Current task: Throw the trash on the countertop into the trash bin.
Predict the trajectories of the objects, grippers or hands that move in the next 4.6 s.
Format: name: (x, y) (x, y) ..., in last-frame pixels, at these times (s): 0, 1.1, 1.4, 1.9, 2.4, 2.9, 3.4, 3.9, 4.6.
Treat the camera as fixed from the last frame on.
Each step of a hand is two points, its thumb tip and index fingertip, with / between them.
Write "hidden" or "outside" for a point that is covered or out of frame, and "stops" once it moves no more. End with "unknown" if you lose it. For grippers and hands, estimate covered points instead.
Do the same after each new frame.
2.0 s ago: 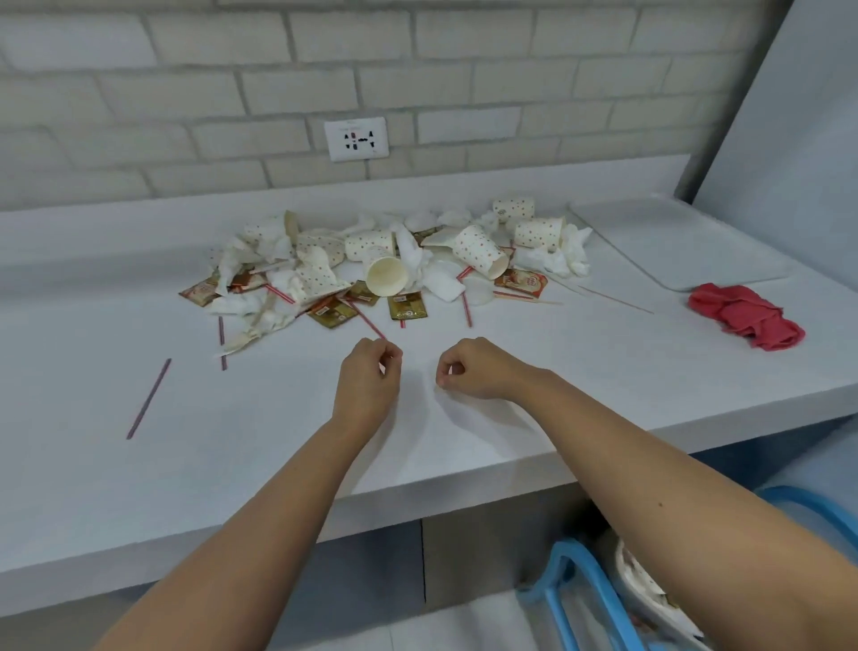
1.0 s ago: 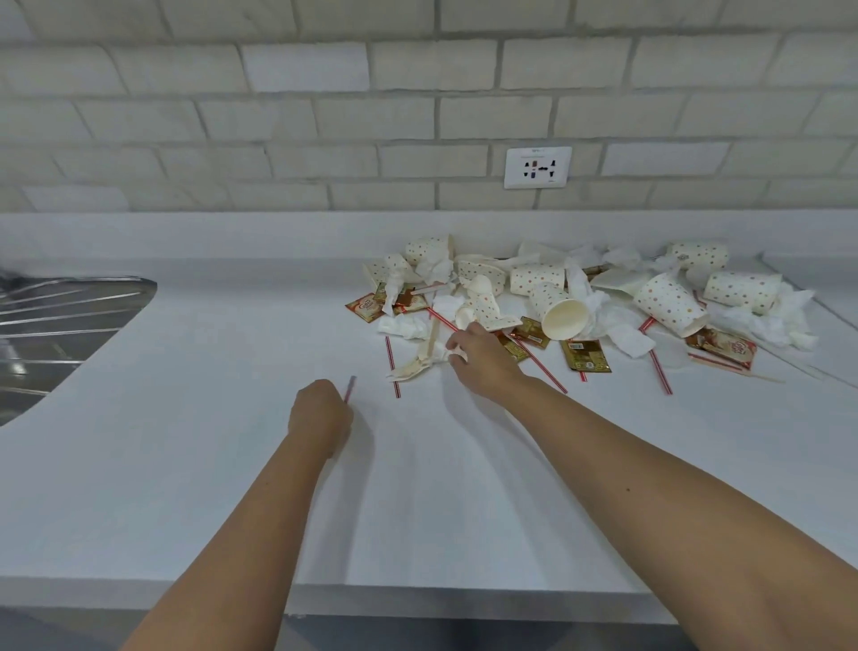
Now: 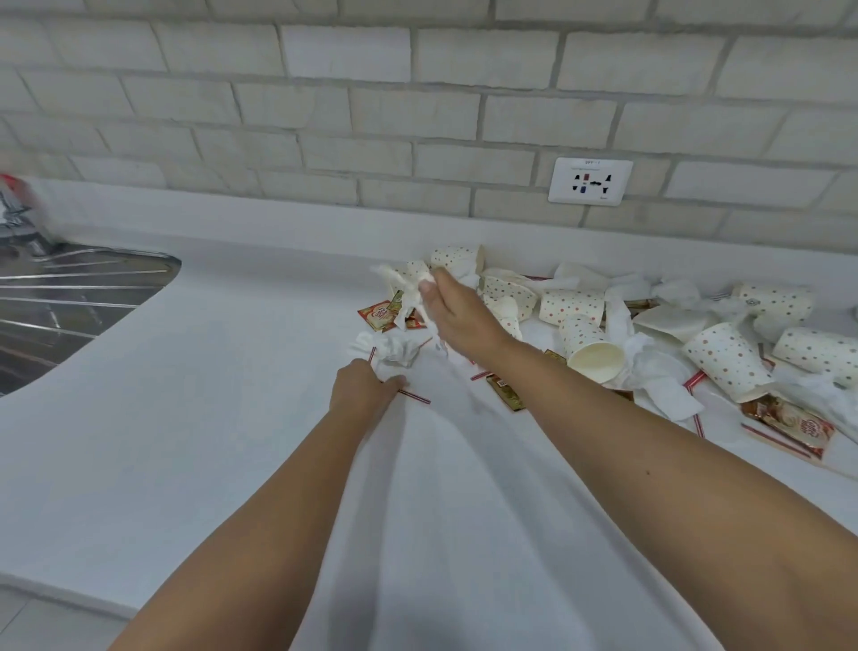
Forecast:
red striped straw: (371, 357) (370, 359) (439, 350) (696, 427) outside hidden hidden hidden hidden
red striped straw: (410, 395) hidden hidden (713, 442) outside hidden hidden hidden hidden
stained crumpled tissue: (417, 278) (448, 377) (524, 396) (802, 542) outside outside outside stops
crumpled white tissue: (386, 349) (412, 330) (482, 341) (785, 490) outside hidden hidden hidden hidden
left hand: (400, 377)/(378, 391) (350, 392)/(351, 383) (422, 388)/(428, 377) (692, 448)/(689, 460) outside outside outside outside outside
right hand: (421, 282)/(428, 302) (414, 344)/(439, 345) (479, 359)/(524, 364) (746, 507)/(827, 539) outside outside outside outside outside

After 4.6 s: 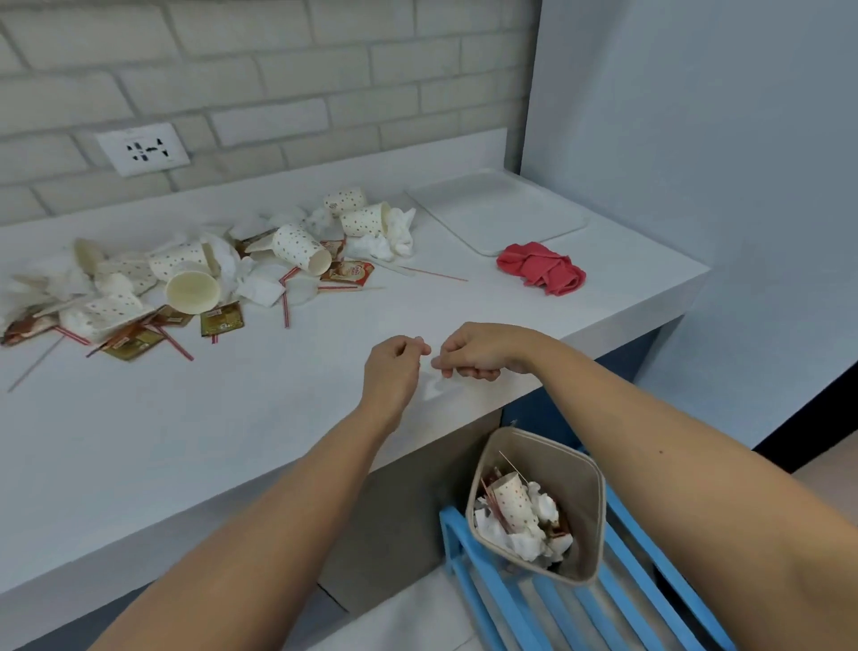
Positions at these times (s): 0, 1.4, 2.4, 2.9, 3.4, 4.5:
polka-dot paper cup: (192, 289) (175, 278) (408, 256) (490, 289) (625, 289) (558, 420)
polka-dot paper cup: (300, 250) (300, 250) (309, 248) (397, 228) (579, 362) (548, 442)
left hand: (414, 337)/(431, 350) (108, 285)/(120, 294) (289, 235)/(289, 239) (383, 200)/(382, 211) (572, 334)/(568, 341) (567, 443)/(558, 375)
right hand: (432, 361)/(451, 377) (134, 282)/(159, 270) (398, 238)/(399, 244) (487, 242)/(486, 260) (651, 264)/(646, 278) (560, 430)/(557, 432)

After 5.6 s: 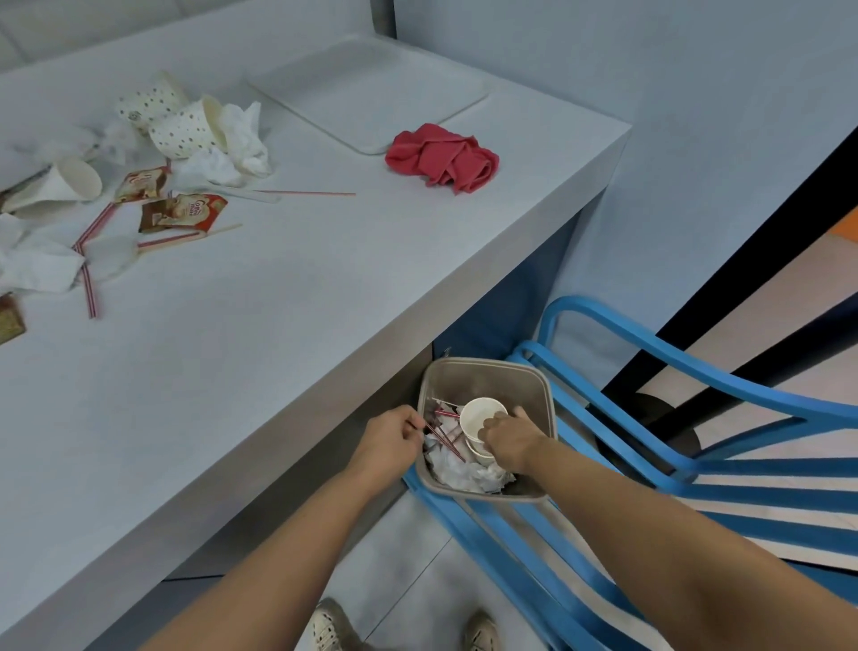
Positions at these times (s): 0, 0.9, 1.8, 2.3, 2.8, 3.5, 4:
polka-dot paper cup: (483, 420) (458, 456) stops
polka-dot paper cup: (481, 440) (470, 457) stops
gold sachet: (8, 318) (8, 318) (8, 318) (8, 318) outside outside outside
left hand: (414, 432)/(426, 433) (438, 390)/(448, 389) (128, 295)/(146, 304) outside outside outside outside
right hand: (498, 442)/(487, 433) (486, 414)/(460, 424) (216, 304)/(227, 315) (68, 293)/(72, 312) outside outside outside

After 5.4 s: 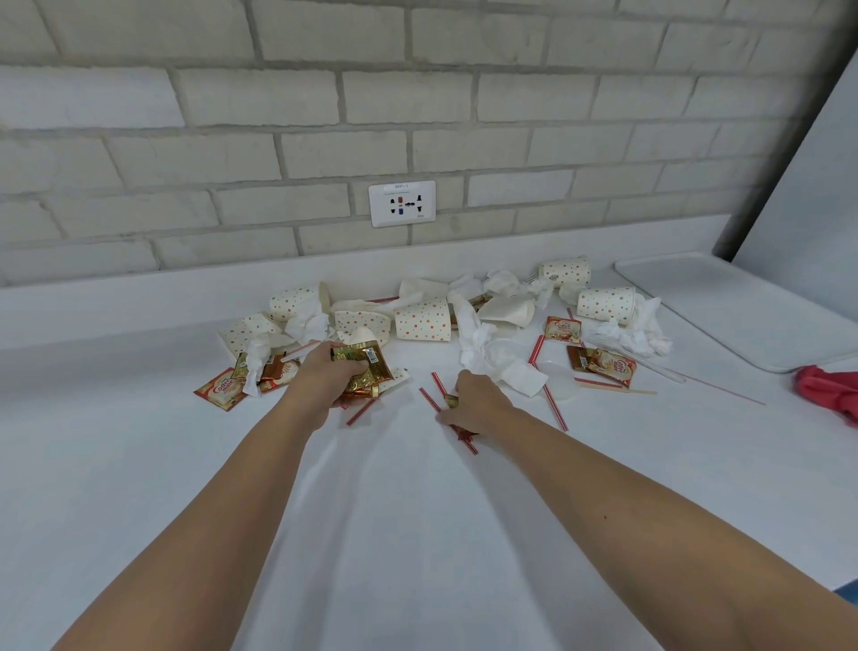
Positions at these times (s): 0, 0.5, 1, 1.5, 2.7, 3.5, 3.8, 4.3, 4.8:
gold sachet: (357, 389) (374, 393) (435, 402) (734, 474) hidden hidden hidden hidden hidden
gold sachet: (362, 364) (381, 368) (449, 377) (774, 449) hidden hidden hidden hidden hidden
gold sachet: (459, 419) (565, 445) (702, 479) outside hidden hidden hidden hidden hidden
red striped straw: (448, 420) (429, 402) (493, 413) (831, 484) hidden hidden hidden hidden hidden
red striped straw: (442, 389) (471, 400) (503, 411) outside hidden hidden hidden hidden hidden
left hand: (367, 365)/(357, 351) (386, 369)/(376, 356) (450, 377)/(439, 366) (768, 440)/(756, 411) outside/(853, 609) (804, 462)/(797, 447) (638, 411)/(637, 399) (433, 369)/(438, 360) (333, 337)/(340, 331)
right hand: (437, 415)/(458, 403) (444, 415)/(457, 425) (513, 436)/(515, 448) (838, 489)/outside outside (819, 528)/(847, 552) (668, 464)/(693, 475) (487, 405)/(506, 406) (446, 354)/(447, 358)

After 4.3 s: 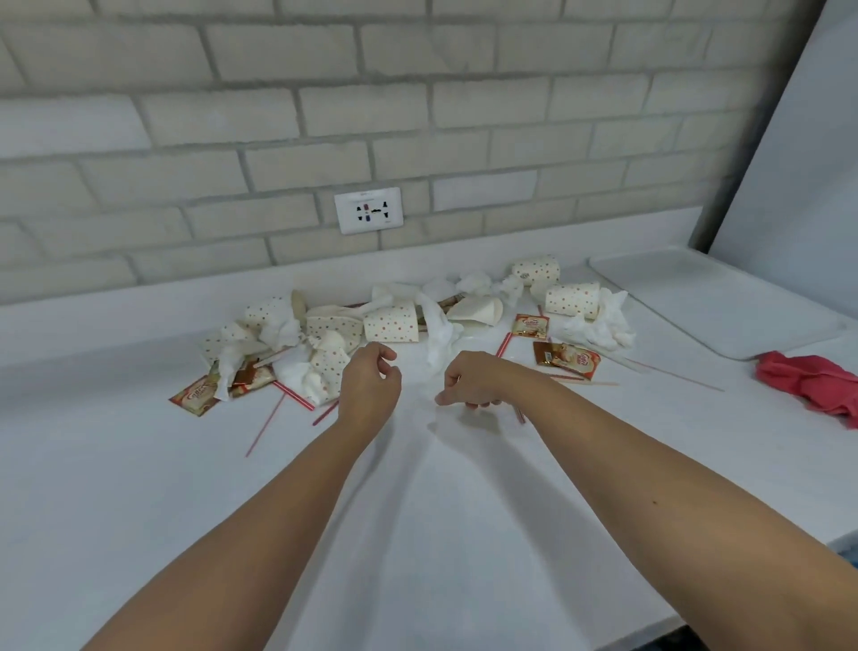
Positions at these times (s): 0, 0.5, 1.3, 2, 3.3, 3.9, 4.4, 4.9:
polka-dot paper cup: (273, 311) (273, 311) (288, 318) (308, 290) outside outside outside outside
polka-dot paper cup: (391, 322) (391, 322) (385, 322) (405, 314) outside outside outside outside
left hand: (386, 365)/(391, 357) (296, 339)/(303, 334) (273, 300)/(289, 298) (280, 287)/(283, 268) outside outside outside outside/(837, 582)
right hand: (436, 398)/(455, 398) (404, 352)/(406, 355) (405, 323)/(406, 328) (430, 303)/(433, 311) outside outside outside outside

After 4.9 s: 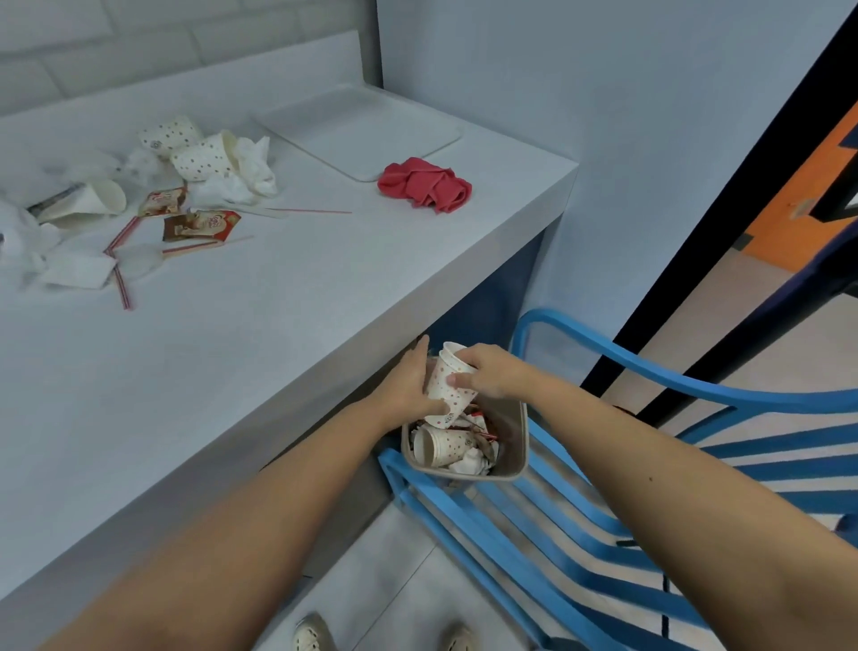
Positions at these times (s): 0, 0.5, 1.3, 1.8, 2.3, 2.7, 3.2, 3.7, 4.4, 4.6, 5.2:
polka-dot paper cup: (446, 397) (429, 426) (450, 441) (427, 447) (445, 446) (445, 446) (445, 446) hidden hidden hidden hidden
polka-dot paper cup: (453, 375) (440, 412) (450, 425) (422, 440) (431, 444) (431, 444) (431, 444) hidden hidden hidden hidden
left hand: (454, 411)/(426, 335) (402, 430)/(395, 378) (384, 436)/(387, 384) (387, 426)/(394, 378) (379, 326)/(386, 321) (228, 276)/(239, 283) outside outside outside outside outside
right hand: (448, 378)/(450, 379) (442, 428)/(440, 403) (458, 450)/(440, 430) (431, 440)/(419, 440) (396, 390)/(404, 394) (262, 340)/(288, 344) (33, 324)/(63, 332) outside outside outside outside

